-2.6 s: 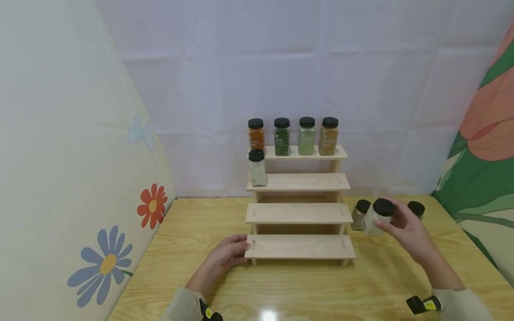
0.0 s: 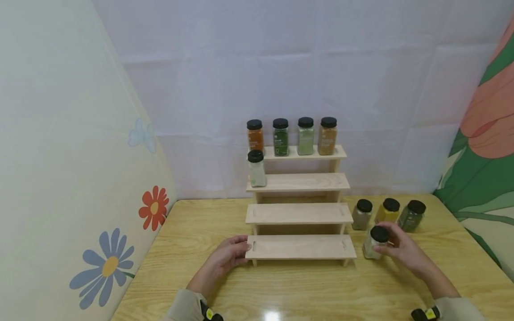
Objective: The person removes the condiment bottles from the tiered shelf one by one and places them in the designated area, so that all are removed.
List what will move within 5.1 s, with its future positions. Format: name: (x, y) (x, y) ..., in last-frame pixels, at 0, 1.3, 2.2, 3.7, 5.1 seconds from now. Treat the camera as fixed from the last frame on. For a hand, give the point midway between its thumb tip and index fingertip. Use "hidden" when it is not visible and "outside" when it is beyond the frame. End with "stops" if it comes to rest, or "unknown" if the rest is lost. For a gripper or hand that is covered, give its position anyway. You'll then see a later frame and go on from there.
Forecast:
white spice jar with black lid: (257, 169) (257, 169) (257, 169) (273, 170) (384, 205)
right hand: (356, 233) (290, 174) (248, 159) (253, 159) (364, 194)

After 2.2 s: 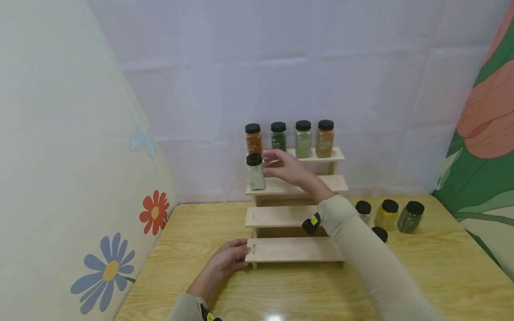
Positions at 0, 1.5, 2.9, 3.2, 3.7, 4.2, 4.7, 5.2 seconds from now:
white spice jar with black lid: (255, 171) (272, 173) (382, 205) (392, 212) (408, 221) (407, 228) (404, 235) (404, 239)
right hand: (247, 162) (251, 162) (362, 196) (372, 202) (388, 211) (386, 218) (383, 224) (383, 229)

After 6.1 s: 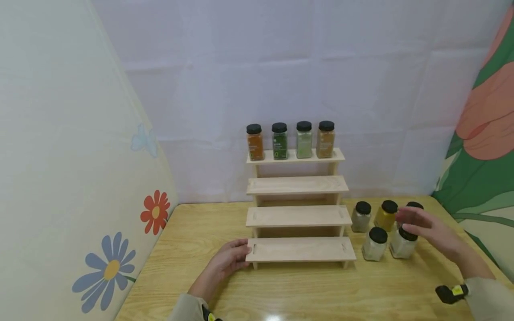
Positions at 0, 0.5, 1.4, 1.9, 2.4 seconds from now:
right hand: (380, 215) (360, 180) (335, 149) (324, 135) (310, 130)

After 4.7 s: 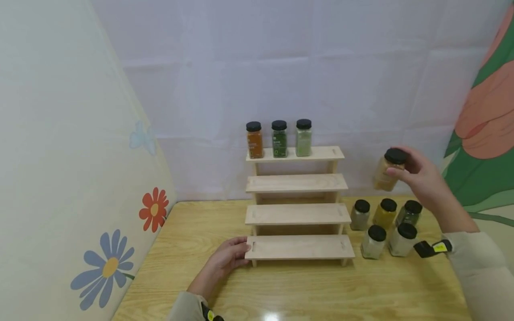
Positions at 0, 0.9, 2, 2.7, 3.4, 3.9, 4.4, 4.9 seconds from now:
tan-brown spice jar with black lid: (390, 169) (422, 190) (434, 214) (431, 226) (431, 236) stops
right hand: (369, 159) (401, 180) (414, 201) (409, 214) (407, 223) (407, 225) (408, 220) (396, 186)

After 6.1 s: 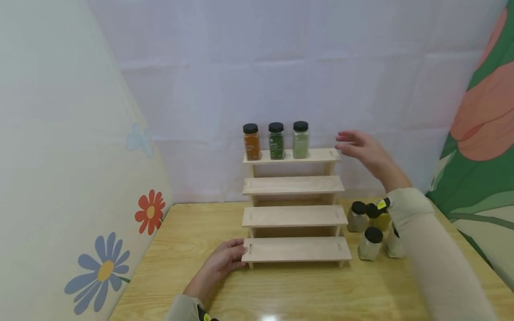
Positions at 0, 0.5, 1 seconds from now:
right hand: (320, 141) (307, 135) (294, 132)

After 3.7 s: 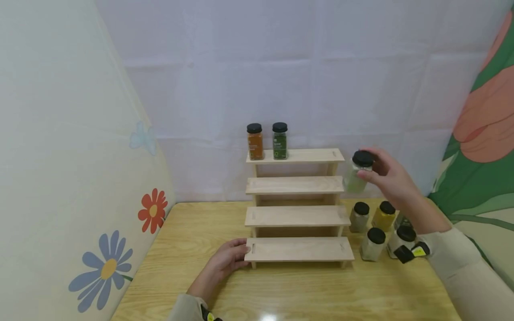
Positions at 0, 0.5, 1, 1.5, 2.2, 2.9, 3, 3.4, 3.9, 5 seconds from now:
pale green spice jar with black lid: (358, 171) (376, 189) (383, 206) (390, 224) (396, 244) (396, 257) (395, 259) (391, 265) (387, 271) (385, 275)
right hand: (338, 162) (358, 179) (367, 195) (374, 213) (380, 231) (379, 246) (378, 248) (373, 253) (369, 258) (368, 263)

